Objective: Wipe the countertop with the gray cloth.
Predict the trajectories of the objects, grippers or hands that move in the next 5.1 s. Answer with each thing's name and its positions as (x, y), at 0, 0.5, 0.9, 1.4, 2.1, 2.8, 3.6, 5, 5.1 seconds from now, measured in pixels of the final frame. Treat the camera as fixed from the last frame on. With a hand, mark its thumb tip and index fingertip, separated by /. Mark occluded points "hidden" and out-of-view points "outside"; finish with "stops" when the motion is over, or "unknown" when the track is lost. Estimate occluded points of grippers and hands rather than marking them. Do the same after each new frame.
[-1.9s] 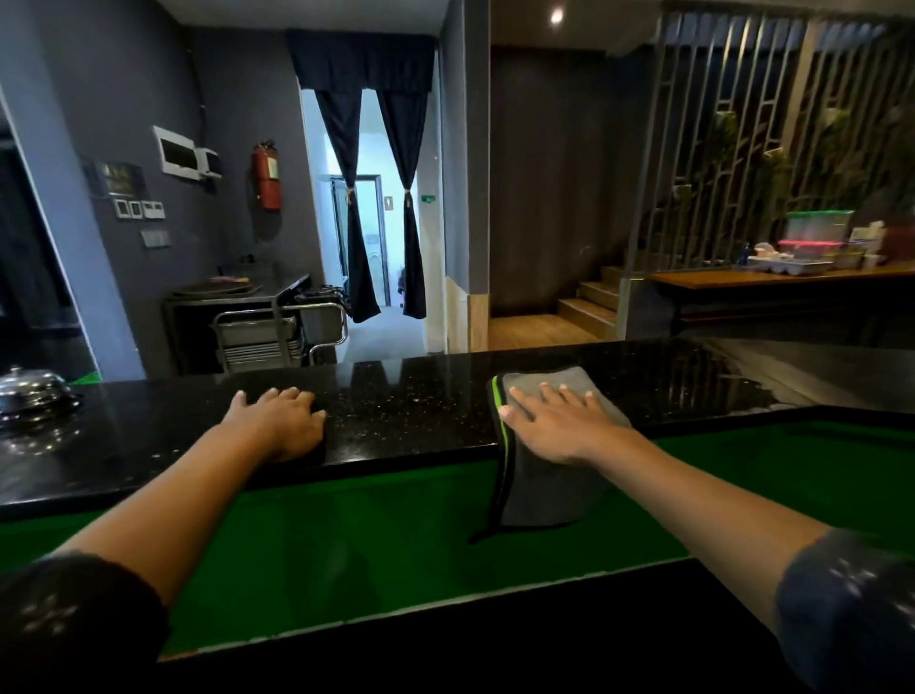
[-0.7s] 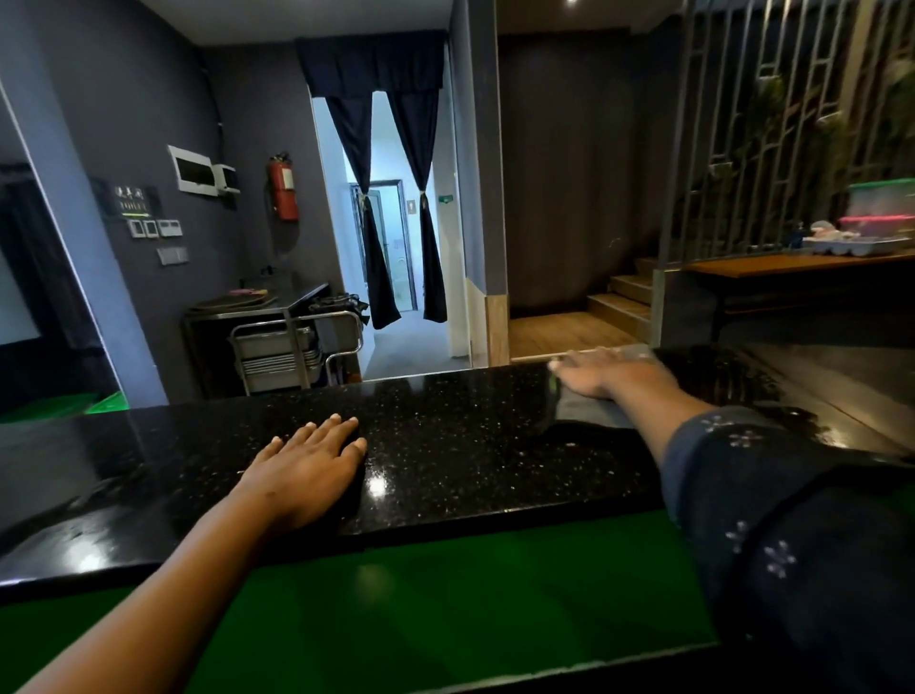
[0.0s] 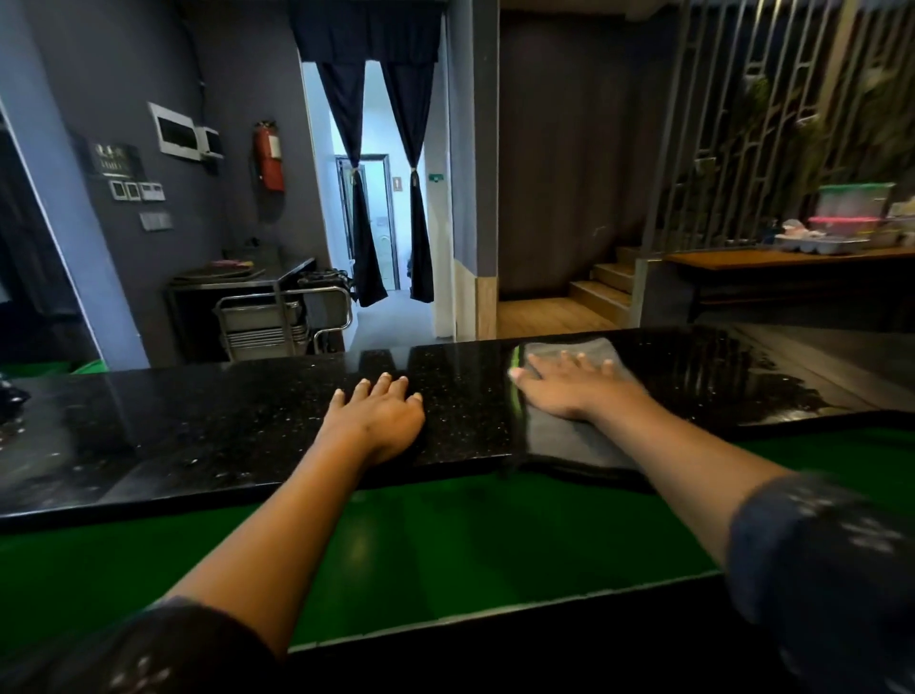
gray cloth with green trim: (572, 409) (610, 445) (620, 435) (637, 404) (585, 370) (740, 412) (701, 356) (730, 419) (723, 411)
left hand: (416, 394)/(402, 372) (447, 389)/(407, 374) (454, 406)/(406, 376) (468, 396)/(439, 368) (553, 380)/(522, 357) (555, 380)/(521, 360) (650, 377)/(593, 354) (630, 349)/(587, 339) (566, 359)/(525, 341)
right hand: (514, 367)/(527, 352) (557, 382)/(550, 368) (570, 376)/(574, 362) (588, 360)/(588, 348) (553, 346)/(544, 334) (666, 363)/(646, 348) (662, 323)/(657, 320) (680, 384)/(666, 362) (669, 367)/(662, 350)

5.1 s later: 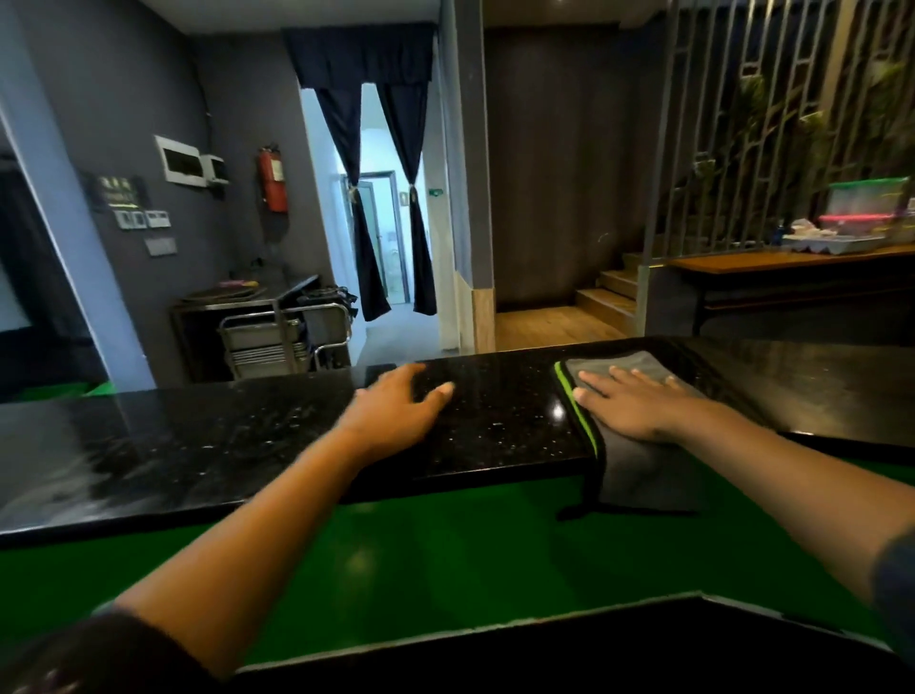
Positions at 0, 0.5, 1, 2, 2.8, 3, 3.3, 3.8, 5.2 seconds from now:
gray cloth with green trim: (633, 432) (541, 460) (343, 495) (313, 424) (235, 432) (215, 434) (451, 398) (184, 500) (194, 420)
left hand: (452, 383)/(427, 365) (247, 450)/(235, 419) (247, 445)/(232, 418) (14, 466)/(22, 445) (9, 463)/(29, 436) (7, 468)/(29, 440) (11, 467)/(28, 440) outside/(19, 443) outside
right hand: (574, 387)/(581, 369) (472, 425)/(478, 395) (259, 467)/(285, 429) (253, 401)/(292, 380) unknown

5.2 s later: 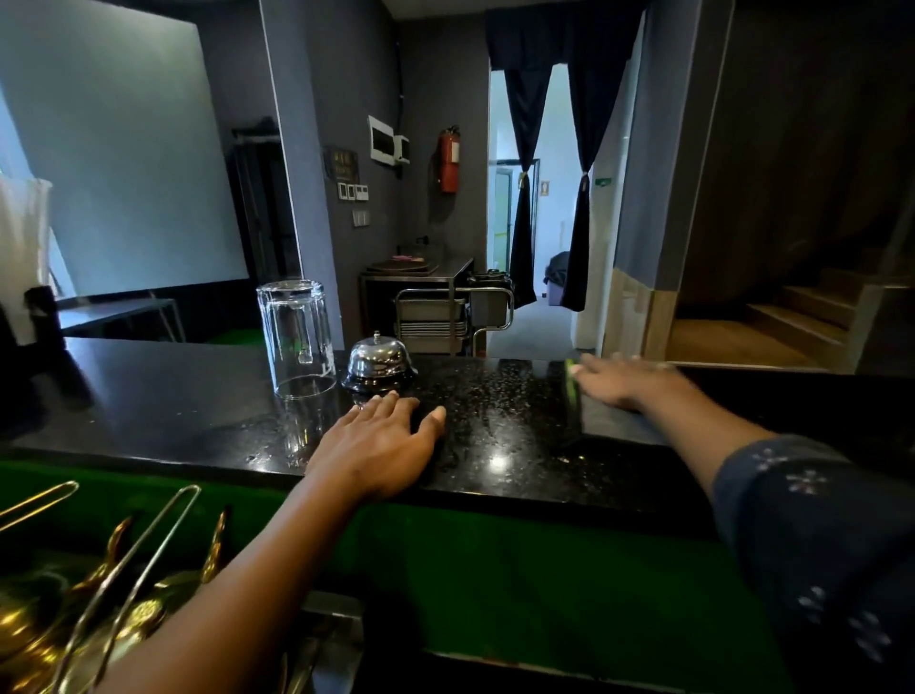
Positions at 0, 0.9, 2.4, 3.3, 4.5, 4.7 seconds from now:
gray cloth with green trim: (618, 402) (523, 418) (706, 484) (717, 460) outside outside
left hand: (441, 410)/(419, 390) (360, 422)/(358, 397) (354, 430)/(357, 404) (670, 431)/(639, 403) (673, 437)/(643, 407) (704, 444)/(663, 416)
right hand: (573, 364)/(586, 353) (473, 382)/(495, 363) (630, 420)/(633, 396) (669, 409)/(663, 386) outside outside

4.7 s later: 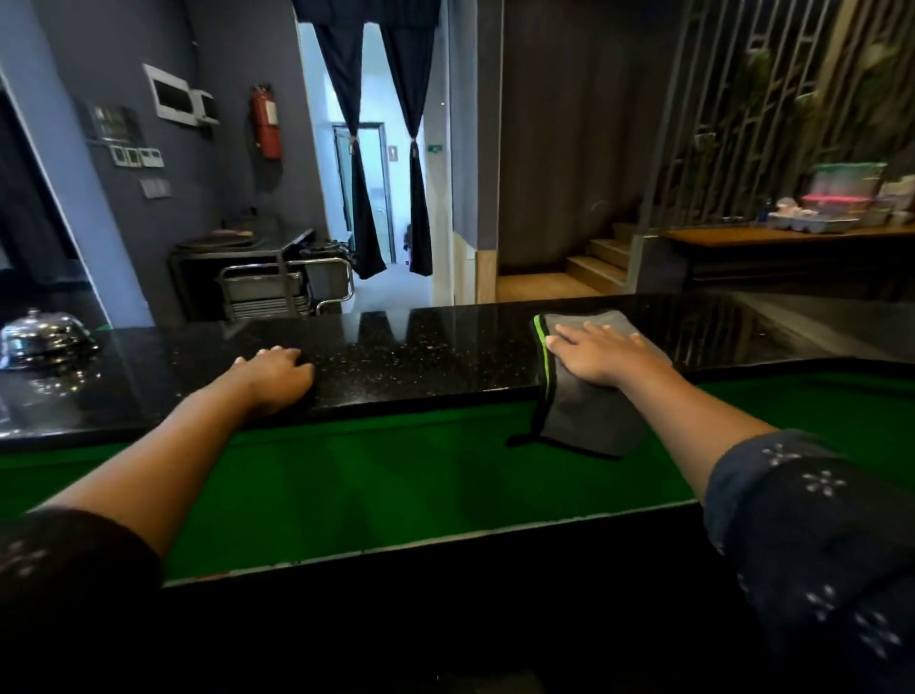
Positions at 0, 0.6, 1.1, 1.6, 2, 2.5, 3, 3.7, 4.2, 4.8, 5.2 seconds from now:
gray cloth with green trim: (593, 385) (610, 391) (734, 362) (581, 391) (569, 358) (419, 347) (440, 380) (373, 409) (366, 392) (348, 317) (364, 285)
left hand: (308, 365)/(300, 350) (558, 343)/(535, 315) (558, 349)/(542, 329) (550, 330)/(532, 329) (294, 370)/(274, 351) (284, 367)/(275, 346) (278, 366)/(272, 348) (347, 370)/(314, 381) (315, 338)/(288, 289) (251, 232)/(254, 215) (245, 156)/(242, 141)
right hand: (547, 336)/(560, 325) (569, 334)/(565, 321) (692, 315)/(695, 310) (539, 350)/(537, 328) (518, 321)/(525, 311) (370, 321)/(382, 307) (382, 349)/(395, 333) (396, 374)/(432, 362) (403, 332)/(403, 295) (413, 247)/(417, 244) (436, 176)/(421, 195)

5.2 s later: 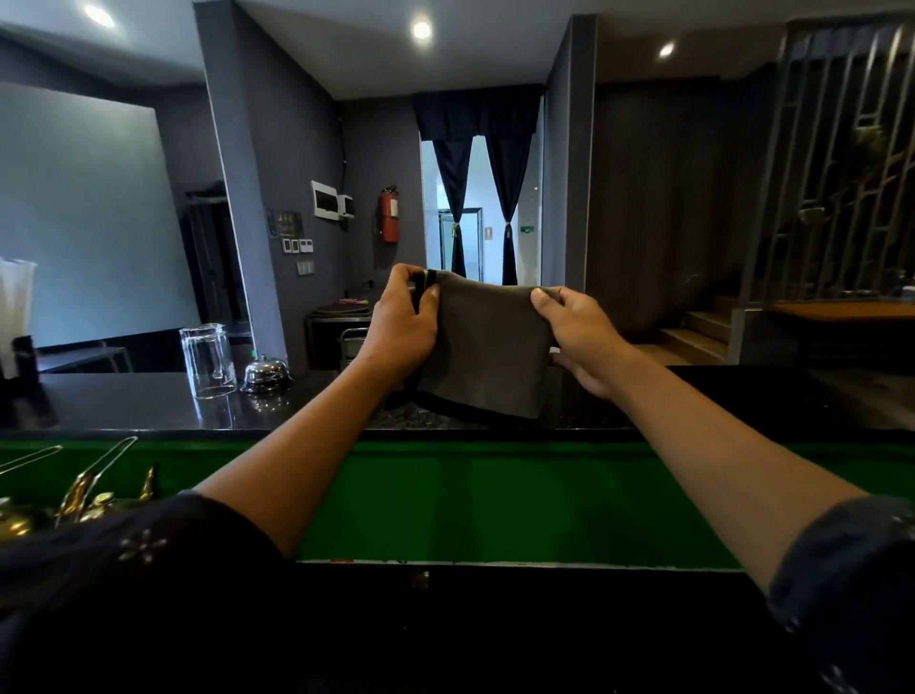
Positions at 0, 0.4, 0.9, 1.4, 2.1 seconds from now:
gray cloth with green trim: (486, 348) (449, 371) (343, 463) (242, 406) (239, 416)
left hand: (435, 282)/(432, 273) (399, 311)/(396, 301) (294, 423)/(297, 415) (208, 374)/(213, 363) (222, 399)/(233, 398)
right hand: (531, 289)/(522, 298) (482, 327)/(480, 330) (373, 406)/(375, 410) (264, 363)/(273, 372) (237, 401)/(239, 401)

